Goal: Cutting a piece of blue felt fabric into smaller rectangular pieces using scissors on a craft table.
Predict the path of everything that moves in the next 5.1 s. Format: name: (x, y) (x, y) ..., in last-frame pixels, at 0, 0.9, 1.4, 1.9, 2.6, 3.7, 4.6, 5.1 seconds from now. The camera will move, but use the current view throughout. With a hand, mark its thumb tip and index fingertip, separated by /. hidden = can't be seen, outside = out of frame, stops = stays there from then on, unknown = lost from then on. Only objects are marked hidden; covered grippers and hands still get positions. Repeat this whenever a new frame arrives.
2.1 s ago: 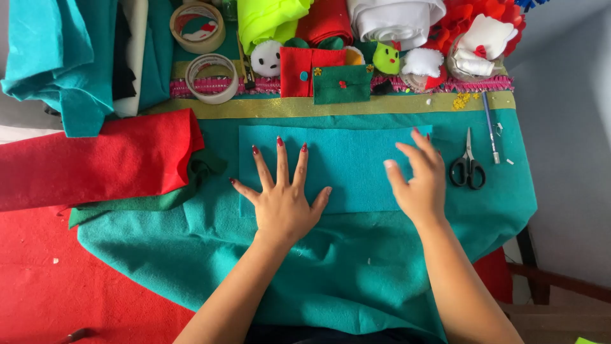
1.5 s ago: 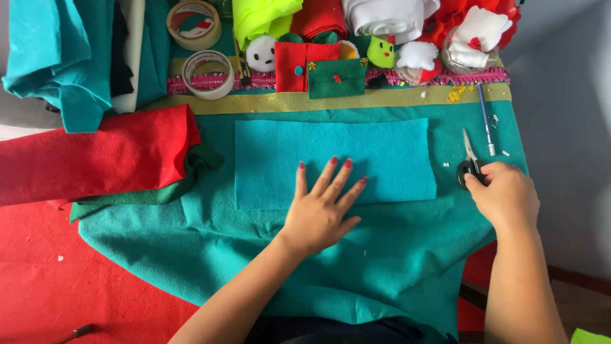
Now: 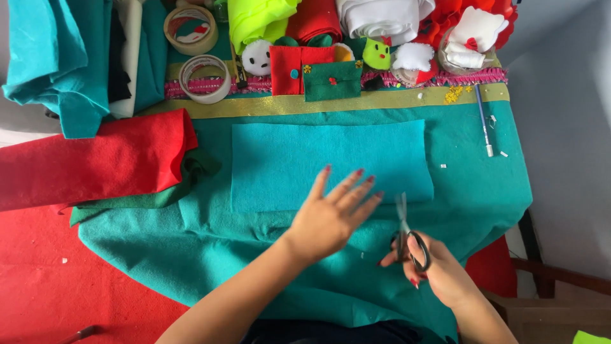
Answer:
black-handled scissors: (406, 235) (384, 231) (383, 230) (386, 230) (382, 226) (379, 225) (381, 227) (390, 228)
left hand: (356, 216)/(382, 196) (358, 196)/(367, 172) (361, 201)/(374, 184) (364, 203)/(376, 188) (366, 203)/(372, 193) (367, 207)/(372, 204) (374, 226)/(372, 222) (345, 196)/(361, 210)
right hand: (409, 234)/(392, 249) (392, 232)/(370, 250) (384, 230)/(369, 250) (389, 229)/(372, 250) (379, 224)/(368, 247) (376, 221)/(364, 246) (377, 224)/(377, 252) (389, 227)/(376, 250)

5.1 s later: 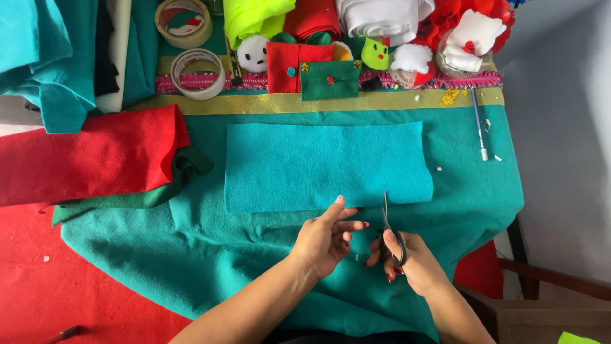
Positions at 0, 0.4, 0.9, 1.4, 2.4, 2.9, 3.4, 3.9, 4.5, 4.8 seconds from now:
black-handled scissors: (388, 230) (371, 233) (374, 228) (372, 228) (373, 229) (372, 229) (373, 227) stops
left hand: (342, 197)/(358, 211) (349, 203)/(354, 229) (352, 189)/(350, 213) (359, 197)/(359, 227) (362, 201)/(357, 234) (361, 201)/(358, 232) (360, 200)/(360, 234) (358, 201)/(359, 229) (359, 203)/(366, 219) (360, 203)/(365, 219)
right hand: (386, 229)/(372, 252) (367, 230)/(357, 256) (371, 230)/(364, 254) (374, 225)/(355, 256) (371, 228)/(357, 250) (367, 230)/(361, 256) (368, 229)/(363, 255) (370, 226)/(365, 254) (361, 218)/(376, 253) (360, 220)/(373, 257)

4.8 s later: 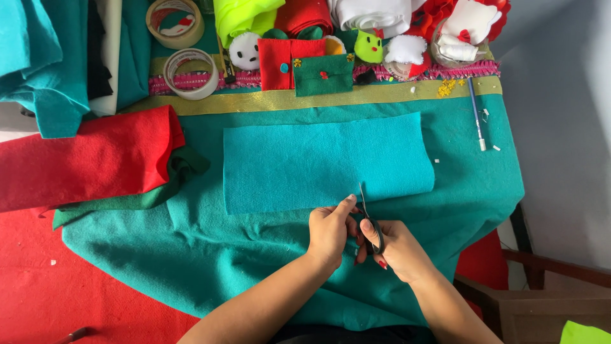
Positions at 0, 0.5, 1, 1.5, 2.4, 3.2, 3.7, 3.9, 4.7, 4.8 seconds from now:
black-handled scissors: (368, 218) (368, 219) (366, 215) (366, 214) (365, 207) (365, 204) (365, 203) stops
left hand: (356, 198)/(362, 214) (353, 196)/(361, 213) (355, 199)/(363, 217) (355, 197)/(362, 213) (354, 200)/(359, 225) (357, 202)/(363, 223) stops
right hand: (356, 215)/(370, 251) (355, 216)/(371, 252) (354, 207)/(370, 244) (353, 209)/(368, 245) (354, 200)/(365, 236) (353, 198)/(360, 232) stops

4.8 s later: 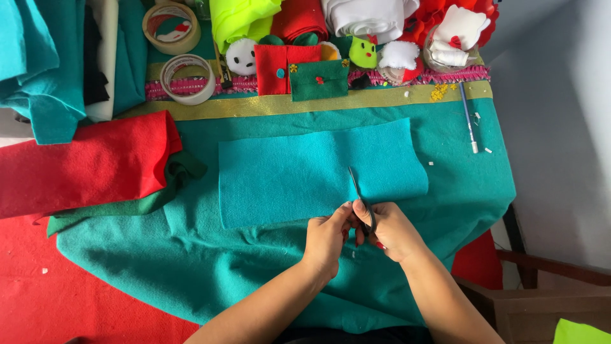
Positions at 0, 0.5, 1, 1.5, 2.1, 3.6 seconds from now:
black-handled scissors: (361, 201) (359, 197) (359, 195) (358, 191) (361, 191) (445, 264)
large blue felt sheet: (322, 173) (320, 174) (320, 174) (321, 174) (321, 174) (380, 210)
left hand: (353, 204)/(362, 226) (351, 205)/(360, 225) (350, 207)/(358, 225) (351, 205)/(360, 227) (349, 203)/(346, 234) (369, 249)/(394, 212)
right hand: (350, 198)/(357, 230) (351, 195)/(357, 224) (347, 192)/(355, 223) (349, 189)/(371, 217) (354, 190)/(370, 216) (432, 288)/(415, 268)

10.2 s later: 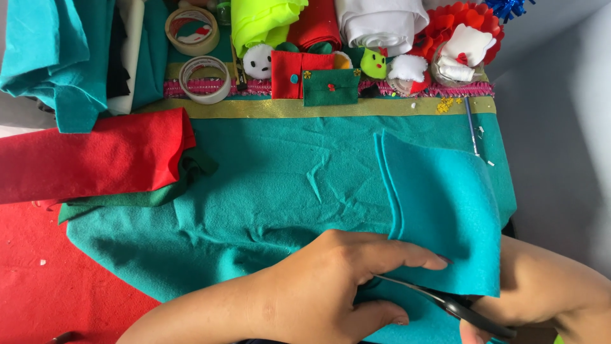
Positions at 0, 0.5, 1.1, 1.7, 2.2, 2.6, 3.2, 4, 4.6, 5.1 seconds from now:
black-handled scissors: (449, 304) (460, 273) (432, 185) (425, 178) (425, 178) (425, 178) (425, 178) (436, 183) (475, 199) (360, 249)
large blue felt sheet: (406, 306) (387, 287) (290, 226) (259, 253) (184, 182) (170, 178) stops
blue felt strip: (443, 214) (405, 172) (330, 161) (323, 163) (345, 174) (382, 176) (326, 171) (324, 172) (327, 180) (325, 181)
left hand: (402, 321)/(442, 266) (375, 280)/(408, 222) (288, 195)/(307, 191) (231, 231)/(243, 172) (194, 144)/(164, 122) (324, 197)/(299, 155) (257, 189)/(262, 168) (265, 195)/(263, 158) (272, 202)/(252, 164) (316, 219)/(331, 193)
right hand: (448, 297)/(415, 264) (456, 318)/(477, 303) (436, 215)/(453, 180) (339, 207)/(380, 157) (397, 182)/(392, 205) (432, 172)/(452, 167) (444, 186)/(445, 184) (439, 201)/(451, 190) (466, 220)/(474, 215) (367, 259)/(350, 267)

